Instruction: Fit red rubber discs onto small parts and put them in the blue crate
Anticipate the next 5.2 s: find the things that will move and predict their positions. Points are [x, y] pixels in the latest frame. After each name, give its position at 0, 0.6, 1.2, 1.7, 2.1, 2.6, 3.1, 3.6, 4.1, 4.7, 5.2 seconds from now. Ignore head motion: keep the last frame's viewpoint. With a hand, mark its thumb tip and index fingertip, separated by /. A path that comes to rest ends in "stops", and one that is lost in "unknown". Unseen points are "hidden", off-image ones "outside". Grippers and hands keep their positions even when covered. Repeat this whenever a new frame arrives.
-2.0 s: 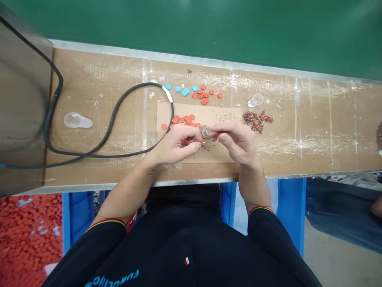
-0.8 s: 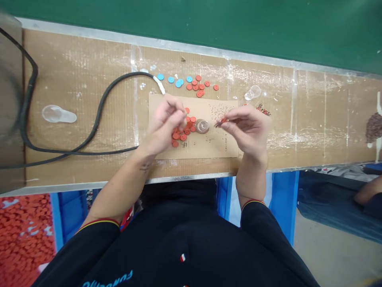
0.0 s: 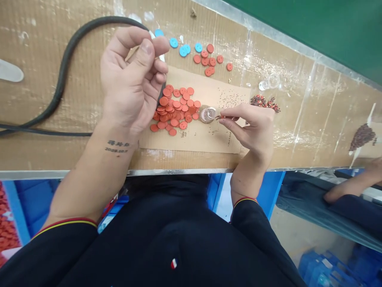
red rubber disc: [170, 70] [157, 51] [162, 52] [160, 52] [156, 49] [159, 56] hidden hidden hidden hidden [163, 60]
small red and metal pronged part: [222, 117] [222, 117] [221, 117] [221, 117] [235, 116] [239, 116] [224, 114] [220, 116] [219, 117] [219, 117] [247, 107]
left hand: [145, 39]/[142, 40] [145, 42]/[157, 33] [160, 48]/[153, 44] [159, 54]/[151, 37] [170, 60]/[151, 42] [169, 65]/[155, 52] [163, 60]/[155, 44] [163, 62]/[159, 51] [164, 63]/[160, 52] [164, 62]/[158, 49] [170, 71]/[169, 55]
right hand: [218, 117]/[215, 117] [218, 117]/[214, 118] [218, 117]/[213, 119] [219, 117]/[214, 119] [234, 117]/[235, 119] [237, 116]/[240, 117] [224, 114]/[219, 116] [219, 117]/[214, 119] [218, 117]/[213, 119] [219, 117]/[213, 119] [248, 109]/[244, 107]

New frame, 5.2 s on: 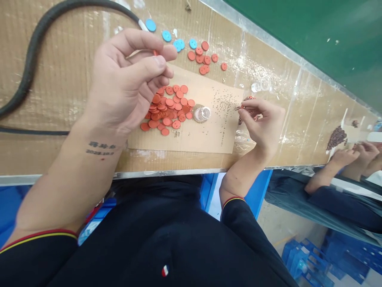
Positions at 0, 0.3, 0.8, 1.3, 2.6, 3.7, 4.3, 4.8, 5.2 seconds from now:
red rubber disc: [156, 53] [159, 54] [161, 56] [162, 56] [164, 55] [208, 111] [207, 115] [208, 113] [211, 118]
small red and metal pronged part: [241, 108] [239, 113] [236, 115] [238, 112] [254, 103] [246, 121] [241, 124] [221, 120] [226, 119]
left hand: [163, 67]/[163, 48] [165, 71]/[166, 43] [168, 71]/[171, 48] [165, 67]/[169, 45] [179, 63]/[170, 45] [214, 121]/[209, 103] [217, 129]/[215, 114] [218, 129]/[210, 94] [215, 113]/[210, 112]
right hand: [242, 110]/[237, 108] [237, 115]/[234, 113] [234, 118]/[231, 116] [238, 116]/[235, 114] [250, 106]/[248, 101] [238, 121]/[249, 126] [240, 131]/[248, 123] [223, 125]/[227, 119] [231, 125]/[237, 118]

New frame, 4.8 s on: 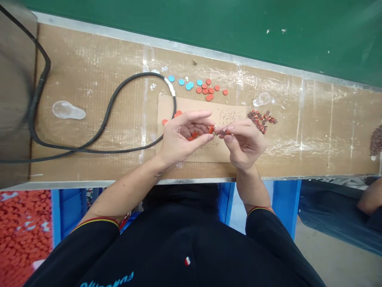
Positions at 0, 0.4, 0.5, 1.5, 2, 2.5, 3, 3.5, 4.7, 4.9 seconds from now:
left hand: [219, 139]/[212, 116] [213, 129]/[213, 128] [212, 127]/[213, 128] [212, 125]/[207, 133] [212, 125]/[206, 133] [211, 126]/[205, 135] [209, 130]/[213, 132] [211, 138]/[218, 131] [208, 143]/[219, 134] [208, 143]/[220, 134]
right hand: [225, 137]/[225, 132] [229, 136]/[230, 131] [227, 136]/[229, 130] [219, 135]/[218, 133] [217, 137]/[218, 136] [217, 137]/[215, 138] [220, 134]/[219, 133] [221, 137]/[226, 133] [224, 138]/[225, 134] [221, 142]/[221, 135]

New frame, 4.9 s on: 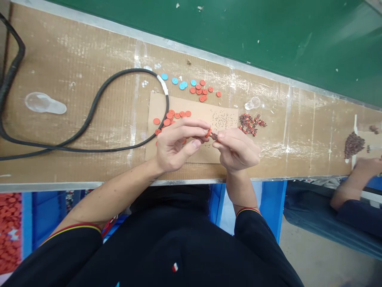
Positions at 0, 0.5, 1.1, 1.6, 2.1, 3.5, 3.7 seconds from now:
right hand: [212, 143]/[213, 137] [212, 145]/[212, 139] [215, 142]/[215, 136] [213, 133]/[214, 129] [215, 136]/[216, 129] [216, 140]/[215, 131] [216, 139]/[217, 130]

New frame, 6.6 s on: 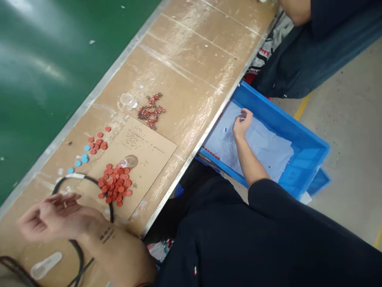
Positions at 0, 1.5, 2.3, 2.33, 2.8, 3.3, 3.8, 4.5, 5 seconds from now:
red rubber disc: hidden hidden [114, 163] [114, 164] [112, 162] [107, 129] [108, 123] stops
red rubber disc: hidden hidden hidden hidden hidden hidden hidden [71, 194] [73, 182]
small red and metal pronged part: hidden [117, 148] [116, 157] [117, 157] [115, 153] [116, 148] [111, 144] [113, 146] [119, 148]
left hand: [49, 204]/[36, 210] [113, 173]/[115, 166] [94, 176]/[94, 173] [92, 176]/[92, 173] [91, 178]/[88, 170] [89, 169]/[74, 160] [112, 171]/[121, 163] [63, 195]/[77, 187] [67, 186]/[69, 181]
right hand: [238, 116]/[237, 108] [122, 145]/[114, 152] [121, 155]/[110, 162] [121, 155]/[110, 163] [118, 152]/[112, 157] [117, 147]/[112, 151] [113, 143]/[109, 143] [116, 144]/[105, 148] [120, 149]/[114, 150]

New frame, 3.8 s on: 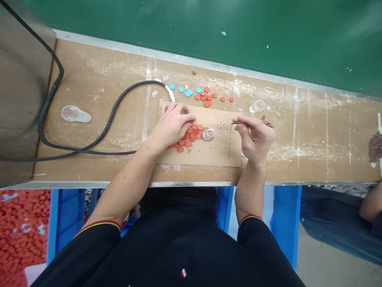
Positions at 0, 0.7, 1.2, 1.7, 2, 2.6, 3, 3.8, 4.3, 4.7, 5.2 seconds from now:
red rubber disc: hidden [181, 114] [181, 103] [181, 104] [181, 105] [182, 103] [189, 112] [207, 134] [209, 138] [210, 136] hidden
small red and metal pronged part: [236, 122] [234, 124] [228, 126] [218, 135] [217, 135] [215, 136] [224, 134] [214, 139] stops
left hand: [189, 121]/[196, 123] [185, 112]/[184, 112] [179, 102]/[180, 100] [183, 107]/[180, 98] [184, 108]/[182, 97] [182, 103]/[183, 97] [203, 121]/[204, 123] [214, 136]/[206, 133] [214, 141]/[209, 137] [213, 140]/[212, 137] [211, 138]/[215, 140]
right hand: [239, 124]/[234, 119] [235, 125]/[231, 120] [226, 127]/[224, 123] [218, 135]/[216, 136] [218, 135]/[214, 136] [217, 136]/[213, 137] [225, 137]/[224, 130] [209, 149]/[216, 137] [212, 147]/[211, 140] [212, 143]/[215, 132] [212, 141]/[214, 130]

